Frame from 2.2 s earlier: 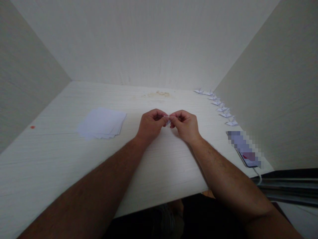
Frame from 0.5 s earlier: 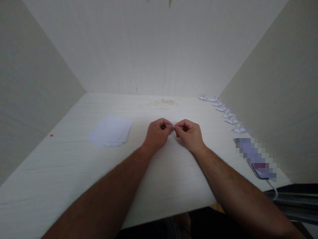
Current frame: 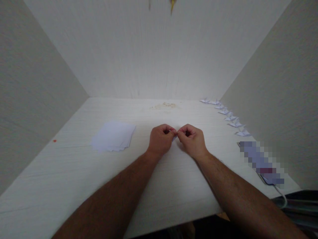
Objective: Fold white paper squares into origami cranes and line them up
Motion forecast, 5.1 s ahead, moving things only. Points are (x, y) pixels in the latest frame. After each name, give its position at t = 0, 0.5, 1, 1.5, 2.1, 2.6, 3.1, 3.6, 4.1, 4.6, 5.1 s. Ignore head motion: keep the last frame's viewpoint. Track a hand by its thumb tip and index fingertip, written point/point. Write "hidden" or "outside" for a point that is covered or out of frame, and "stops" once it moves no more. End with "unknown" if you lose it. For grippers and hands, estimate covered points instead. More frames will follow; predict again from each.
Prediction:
partly folded white origami paper: (176, 135) (174, 134) (174, 136) (174, 134) (173, 134) (174, 128) (173, 129) (172, 128) (174, 127) stops
left hand: (175, 131)/(175, 133) (173, 128)/(172, 131) (173, 131)/(173, 133) (174, 129)/(174, 133) (174, 129)/(172, 132) (172, 124)/(173, 124) (172, 127)/(174, 122) (172, 125)/(171, 121) (176, 127)/(175, 123) stops
right hand: (177, 132)/(179, 136) (177, 132)/(177, 133) (175, 132)/(178, 137) (175, 129)/(178, 134) (175, 130)/(177, 134) (179, 125)/(179, 130) (177, 125)/(178, 127) (176, 129)/(174, 126) (176, 128)/(176, 124) (178, 129)/(178, 125) (174, 130)/(175, 129)

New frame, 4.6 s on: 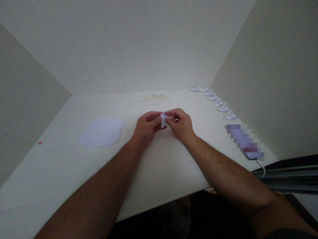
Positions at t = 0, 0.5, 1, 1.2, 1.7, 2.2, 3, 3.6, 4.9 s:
left hand: (165, 117)/(162, 115) (165, 117)/(162, 115) (165, 117)/(162, 116) (167, 121)/(165, 115) (170, 124)/(167, 115) (169, 123)/(167, 116) (168, 123)/(167, 113) (169, 123)/(166, 113) (169, 119)/(168, 113)

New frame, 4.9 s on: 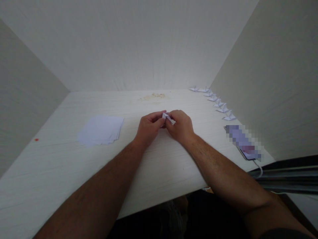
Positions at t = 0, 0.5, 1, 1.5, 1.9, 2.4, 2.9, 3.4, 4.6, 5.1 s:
left hand: (169, 118)/(168, 112) (170, 122)/(168, 112) (168, 121)/(169, 113) (161, 122)/(167, 115) (160, 122)/(167, 116) (163, 122)/(169, 115) (164, 123)/(168, 112) (164, 121)/(166, 112) (164, 120)/(164, 118) (172, 118)/(168, 115)
right hand: (166, 119)/(166, 120) (168, 116)/(169, 121) (168, 116)/(170, 121) (166, 119)/(168, 123) (168, 118)/(170, 123) (167, 119)/(169, 122) (170, 119)/(170, 120) (168, 119)/(166, 120) (171, 117)/(165, 114) (173, 116)/(169, 115)

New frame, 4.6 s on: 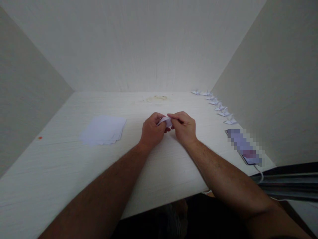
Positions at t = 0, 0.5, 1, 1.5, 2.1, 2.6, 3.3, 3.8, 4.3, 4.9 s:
partly folded white origami paper: (167, 121) (167, 120) (168, 122) (168, 123) (160, 117) (162, 120) stops
left hand: (166, 122)/(166, 120) (174, 120)/(170, 117) (170, 118)/(171, 119) (170, 118)/(170, 122) (161, 115)/(156, 114) (165, 119)/(162, 121) (163, 117)/(162, 123) (164, 118)/(163, 121) (164, 119)/(163, 120) (161, 118)/(162, 117)
right hand: (173, 119)/(167, 116) (175, 118)/(171, 117) (169, 118)/(168, 118) (169, 118)/(170, 120) (166, 119)/(167, 116) (165, 120)/(165, 119) (165, 118)/(168, 118) (162, 120)/(166, 124) (164, 120)/(167, 124) (164, 121)/(168, 126)

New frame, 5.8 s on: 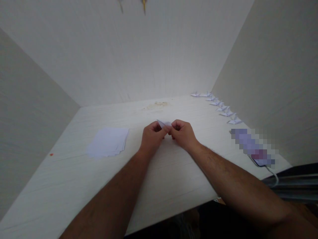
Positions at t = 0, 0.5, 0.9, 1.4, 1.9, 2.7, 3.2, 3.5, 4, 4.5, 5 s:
partly folded white origami paper: (164, 125) (166, 127) (164, 125) (167, 129) (169, 131) (176, 136) (178, 138) (178, 138) (180, 136) (180, 139) (180, 139)
left hand: (170, 125)/(166, 131) (166, 125)/(163, 129) (166, 124)/(163, 123) (168, 126)/(165, 123) (170, 128)/(169, 124) (177, 135)/(175, 129) (180, 138)/(178, 131) (179, 139)/(179, 130) (180, 137)/(176, 132) (181, 137)/(177, 135) (179, 136)/(175, 140)
right hand: (165, 127)/(172, 132) (167, 125)/(170, 129) (162, 129)/(170, 132) (165, 126)/(171, 128) (169, 128)/(175, 131) (177, 135)/(183, 138) (180, 131)/(185, 135) (181, 129)/(184, 134) (182, 128)/(186, 132) (179, 130)/(186, 136) (180, 131)/(187, 138)

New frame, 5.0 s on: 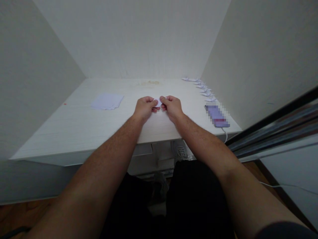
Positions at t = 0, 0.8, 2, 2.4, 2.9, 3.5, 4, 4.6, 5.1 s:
left hand: (159, 101)/(155, 103) (157, 101)/(154, 103) (158, 100)/(156, 102) (157, 101)/(155, 102) (157, 101)/(156, 103) (157, 101)/(156, 103) (155, 94)/(155, 100) (157, 101)/(156, 101) (156, 101)/(155, 102)

